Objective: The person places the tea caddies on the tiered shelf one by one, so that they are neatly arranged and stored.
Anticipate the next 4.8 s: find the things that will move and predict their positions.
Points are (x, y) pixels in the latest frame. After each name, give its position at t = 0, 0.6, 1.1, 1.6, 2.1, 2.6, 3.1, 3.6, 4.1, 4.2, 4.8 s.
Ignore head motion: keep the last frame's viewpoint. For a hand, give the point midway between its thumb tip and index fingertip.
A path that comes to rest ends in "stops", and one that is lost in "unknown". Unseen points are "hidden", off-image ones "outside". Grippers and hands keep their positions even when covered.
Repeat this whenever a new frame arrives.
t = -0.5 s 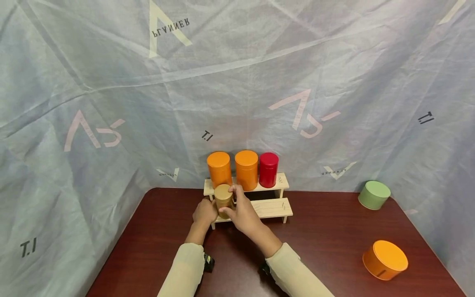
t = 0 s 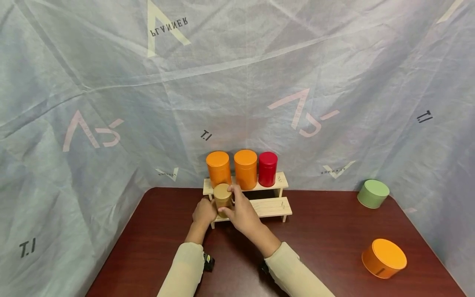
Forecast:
right hand: (226, 200) (230, 201) (239, 206) (251, 217) (265, 229) (282, 230) (310, 232) (340, 228) (353, 241) (355, 244) (377, 245)

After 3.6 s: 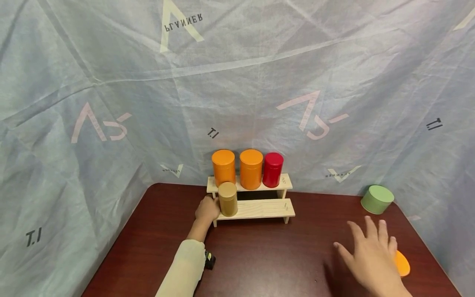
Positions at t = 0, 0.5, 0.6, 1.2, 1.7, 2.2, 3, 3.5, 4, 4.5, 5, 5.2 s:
short orange tea caddy: (388, 264) (388, 264) (388, 264) (383, 258) (381, 258) (382, 259) (340, 234) (331, 231) (330, 232) (333, 234) stops
right hand: (344, 232) (356, 245) (358, 248) (380, 251) (379, 251) (376, 253) (348, 224) (334, 221) (335, 220) (337, 220) (337, 222) (334, 223)

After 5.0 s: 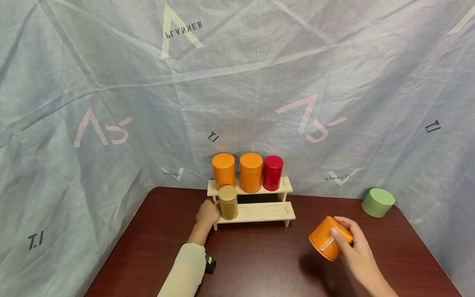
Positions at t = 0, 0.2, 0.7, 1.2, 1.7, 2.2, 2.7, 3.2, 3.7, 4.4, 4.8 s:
short orange tea caddy: (330, 238) (330, 238) (329, 237) (330, 236) (327, 233) (322, 228) (316, 226) (312, 223) (301, 219) (289, 217) (285, 216)
right hand: (337, 224) (335, 226) (334, 229) (334, 227) (331, 225) (325, 222) (319, 220) (316, 217) (304, 213) (292, 214) (287, 213)

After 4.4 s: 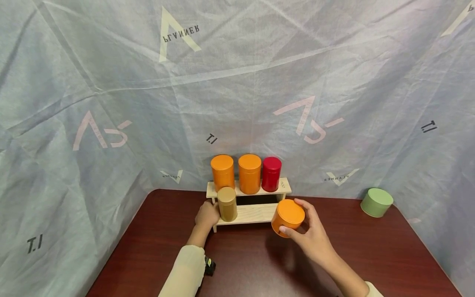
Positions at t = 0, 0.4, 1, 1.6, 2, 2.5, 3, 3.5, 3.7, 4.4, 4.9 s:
short orange tea caddy: (288, 218) (283, 217) (274, 214) (266, 214) (263, 213) (259, 212) (257, 210) (254, 210) stops
right hand: (291, 214) (285, 214) (277, 211) (268, 211) (265, 210) (263, 208) (258, 208) stops

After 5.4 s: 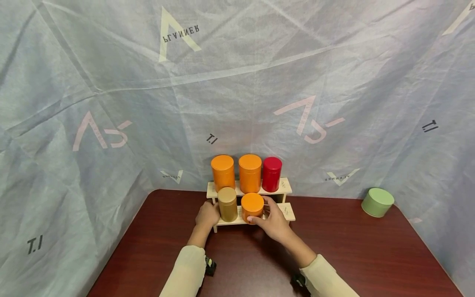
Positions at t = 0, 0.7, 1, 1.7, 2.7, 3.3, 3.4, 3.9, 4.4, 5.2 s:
right hand: (256, 207) (254, 207) (254, 207) (255, 207) (263, 210) (279, 204) (281, 202) (298, 194) (322, 186) (370, 184)

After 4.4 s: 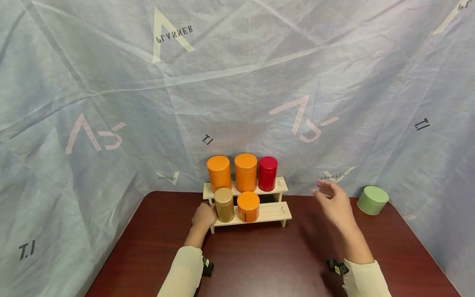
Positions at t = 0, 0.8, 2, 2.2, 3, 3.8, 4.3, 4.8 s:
right hand: (318, 185) (365, 182) (377, 191) (377, 192) (375, 195) (376, 199) (378, 199) (379, 194)

